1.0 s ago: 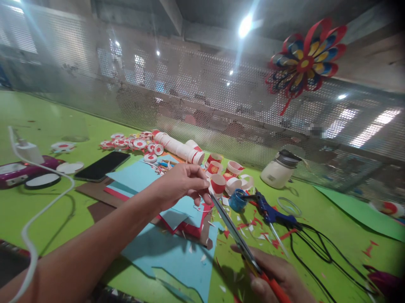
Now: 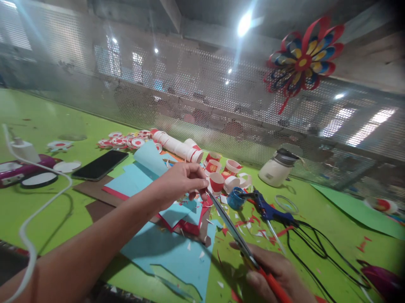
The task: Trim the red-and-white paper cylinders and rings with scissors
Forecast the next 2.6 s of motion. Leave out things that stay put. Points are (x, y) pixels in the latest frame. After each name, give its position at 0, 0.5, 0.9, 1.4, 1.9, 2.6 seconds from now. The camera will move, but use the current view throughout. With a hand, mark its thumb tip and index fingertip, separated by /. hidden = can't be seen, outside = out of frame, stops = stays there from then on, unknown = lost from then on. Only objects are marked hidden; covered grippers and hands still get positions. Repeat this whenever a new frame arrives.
red-handled scissors: (246, 249) (246, 249) (245, 245) (245, 240) (248, 242) (247, 243)
small red-and-white paper piece: (207, 187) (206, 186) (205, 185) (213, 176) stops
left hand: (214, 184)/(206, 184) (214, 183)/(206, 183) (213, 180)/(203, 180) (213, 174)/(207, 177) (217, 175)/(212, 179) (218, 175)/(214, 180)

